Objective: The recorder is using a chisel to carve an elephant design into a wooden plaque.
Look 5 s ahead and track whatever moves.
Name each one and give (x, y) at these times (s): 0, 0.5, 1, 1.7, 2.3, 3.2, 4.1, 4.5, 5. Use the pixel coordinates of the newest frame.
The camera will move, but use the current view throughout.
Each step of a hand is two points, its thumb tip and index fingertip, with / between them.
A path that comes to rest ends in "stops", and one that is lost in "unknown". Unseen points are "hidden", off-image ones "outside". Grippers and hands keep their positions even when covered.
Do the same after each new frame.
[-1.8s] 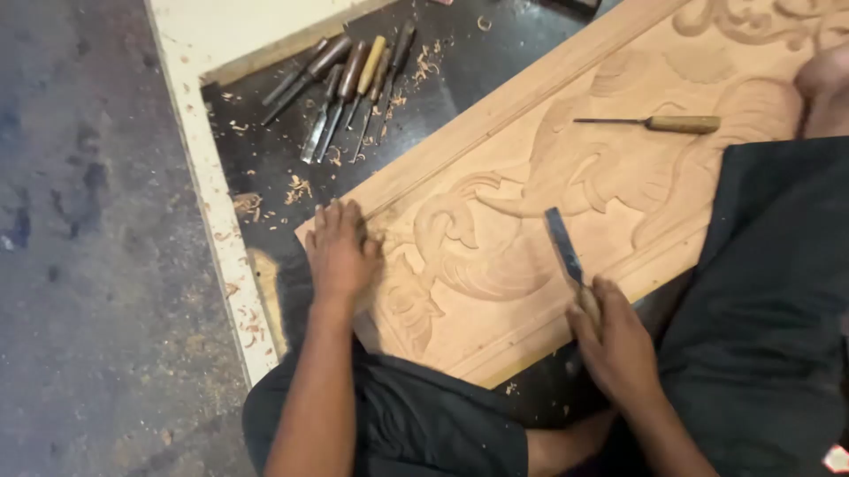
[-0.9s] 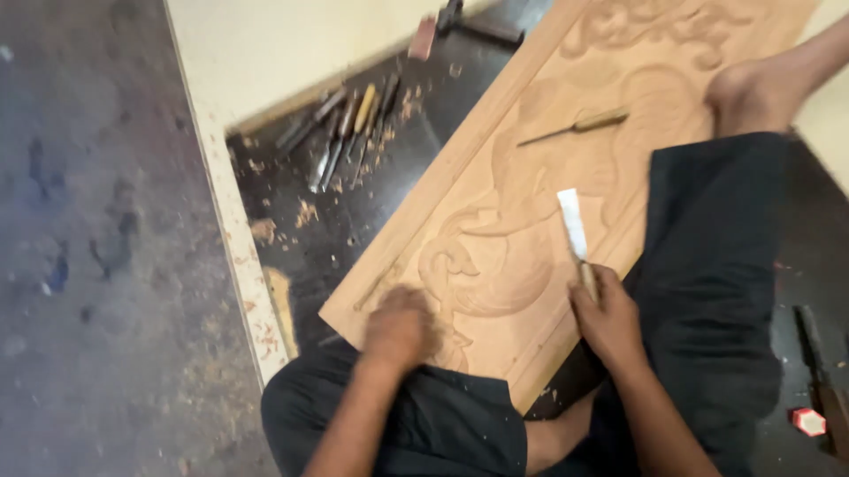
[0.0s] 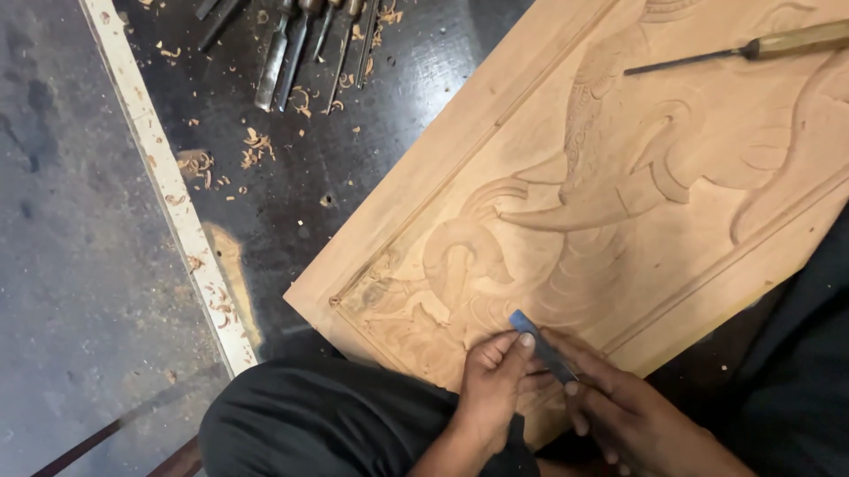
wide flat chisel with wooden handle: (568, 382) (567, 382) (568, 389) (568, 388) (561, 392) (562, 392) (562, 395) (558, 391) (554, 393)
right hand: (574, 396)/(547, 338) (570, 400)/(539, 332) (561, 390)/(545, 332) (566, 397)/(547, 335) (555, 396)/(542, 331) (555, 388)/(543, 333) (555, 396)/(542, 339) (556, 399)/(544, 338) (542, 385)/(539, 331)

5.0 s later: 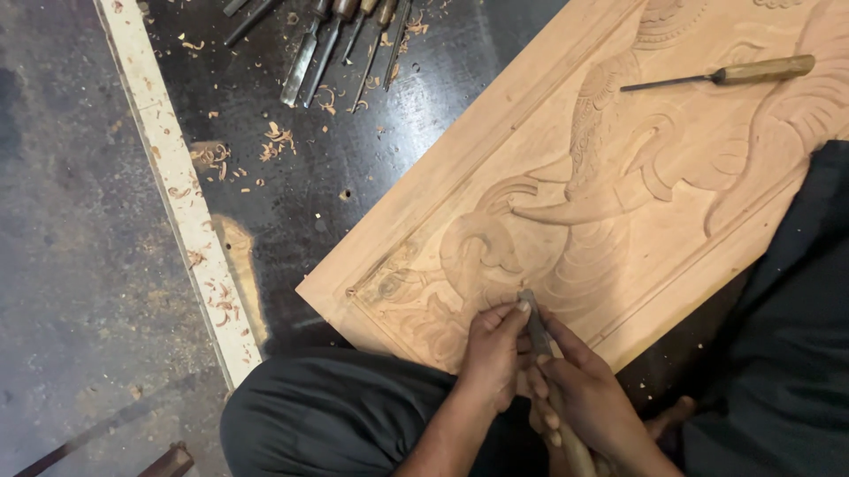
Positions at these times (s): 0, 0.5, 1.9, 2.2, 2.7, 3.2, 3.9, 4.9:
wide flat chisel with wooden handle: (547, 367) (546, 372) (545, 367) (542, 365) (538, 370) (535, 370) (529, 363) (567, 361)
left hand: (523, 304)/(541, 315) (526, 305)/(545, 320) (519, 319)/(531, 314) (518, 315)/(532, 315) (518, 314)/(533, 316) (513, 316)/(532, 317) (511, 306)/(530, 308) (485, 373)/(496, 311)
right hand: (540, 358)/(533, 311) (540, 359)/(534, 311) (546, 372)/(535, 330) (542, 367)/(529, 324) (538, 370)/(526, 324) (539, 379)/(531, 331) (530, 361)/(529, 318) (567, 402)/(566, 359)

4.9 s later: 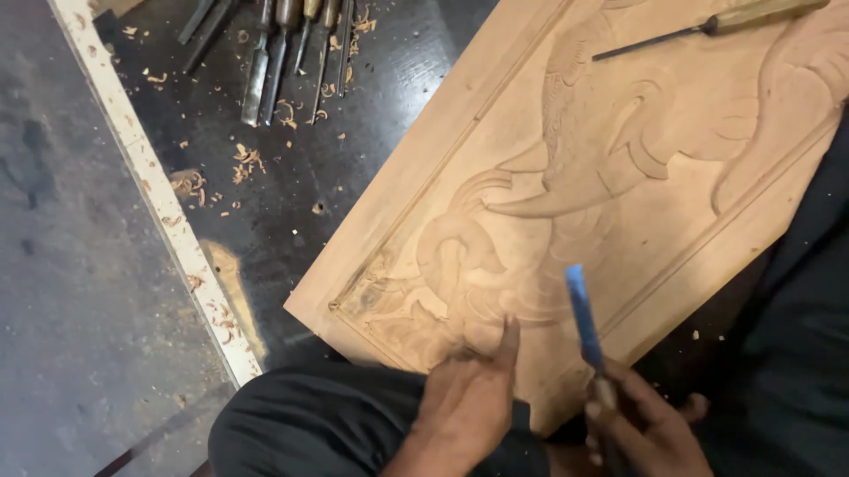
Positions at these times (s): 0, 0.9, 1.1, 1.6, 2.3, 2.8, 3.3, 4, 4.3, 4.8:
wide flat chisel with wooden handle: (594, 364) (564, 376) (562, 374) (556, 371) (559, 375) (608, 345) (578, 368) (567, 366) stops
left hand: (495, 387)/(502, 317) (523, 355)/(509, 221) (519, 354)/(509, 221) (516, 351)/(510, 222) (520, 354)/(505, 219) (481, 273)/(497, 232) (458, 355)/(438, 296) (523, 343)/(440, 237) (523, 347)/(439, 237) (521, 341)/(438, 235)
right hand: (598, 410)/(593, 361) (580, 410)/(569, 378) (578, 411)/(570, 380) (570, 406)/(562, 375) (571, 402)/(561, 375) (612, 397)/(618, 348) (597, 413)/(589, 367) (586, 398)/(571, 364) (584, 395)/(570, 362) (579, 392)/(566, 359)

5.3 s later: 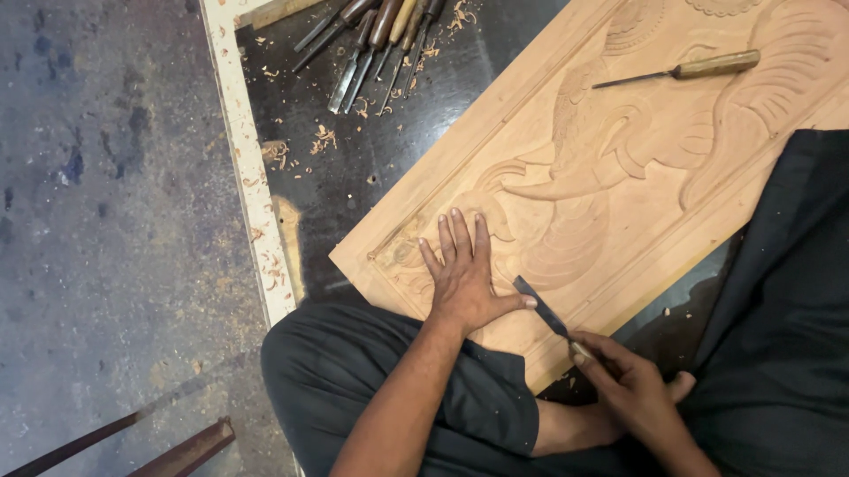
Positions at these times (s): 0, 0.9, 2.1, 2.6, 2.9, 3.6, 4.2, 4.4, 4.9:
wide flat chisel with wooden handle: (569, 338) (573, 309) (573, 333) (564, 330) (561, 333) (568, 287) outside outside outside
left hand: (535, 310)/(474, 214) (496, 282)/(458, 215) (539, 304)/(476, 210) (534, 301)/(477, 211) (529, 297)/(474, 210) (527, 289)/(471, 201) outside (709, 465)/(764, 450) outside/(724, 428)
right hand: (579, 361)/(572, 337) (583, 332)/(580, 304) (585, 359)/(580, 333) (575, 351)/(568, 330) (567, 351)/(563, 330) (582, 315)/(584, 293) outside outside outside

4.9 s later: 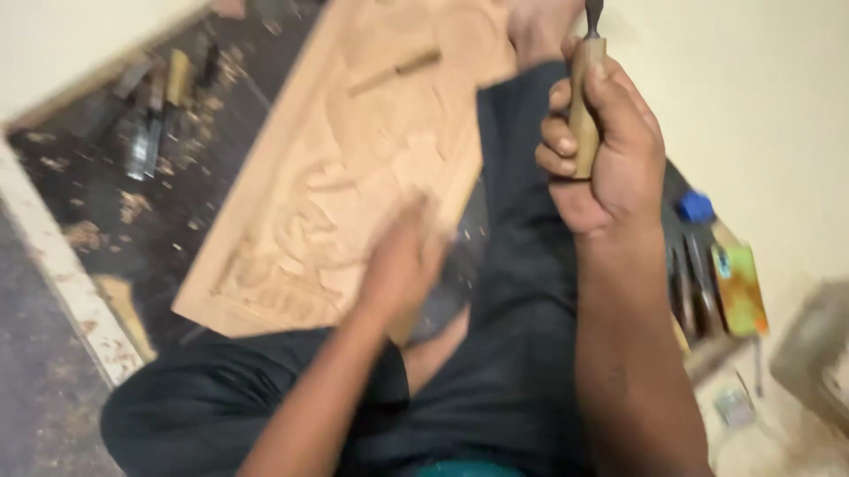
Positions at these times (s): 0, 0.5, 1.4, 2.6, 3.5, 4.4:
wide flat chisel with wooden handle: (592, 37) outside (431, 257) (422, 264) (413, 262) (401, 255)
left hand: (476, 270)/(467, 236) (282, 224)/(339, 175) (376, 235)/(324, 174) (369, 235)/(313, 174) (364, 238)/(303, 184) (364, 240)/(304, 188)
right hand: (601, 68)/(576, 46) (383, 37)/(386, 15) (444, 268)/(436, 257) (432, 274)/(427, 263) (423, 274)/(418, 263) (412, 265)/(405, 253)

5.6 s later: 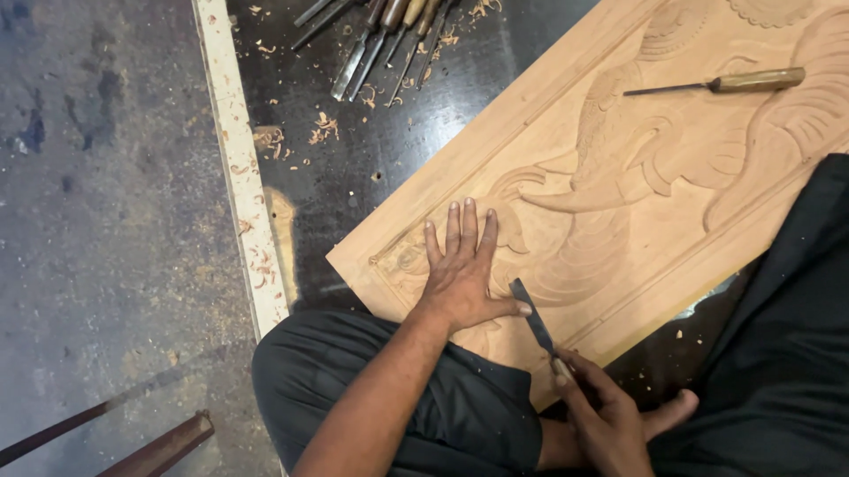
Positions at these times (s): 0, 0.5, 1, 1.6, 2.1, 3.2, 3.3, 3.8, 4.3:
wide flat chisel with wooden handle: (553, 355) (596, 349) (554, 357) (547, 366) (549, 365) outside outside outside outside
left hand: (527, 319)/(486, 212) (495, 260)/(482, 218) (522, 304)/(534, 314) (523, 305)/(534, 317) (521, 308)/(536, 318) (654, 431)/(699, 457) (648, 448)/(690, 473) (553, 464)/(574, 464) outside
right hand: (559, 382)/(558, 354) (605, 372)/(597, 350) (562, 367)/(545, 332) (553, 376)/(543, 336) (554, 377)/(543, 340) outside outside outside outside

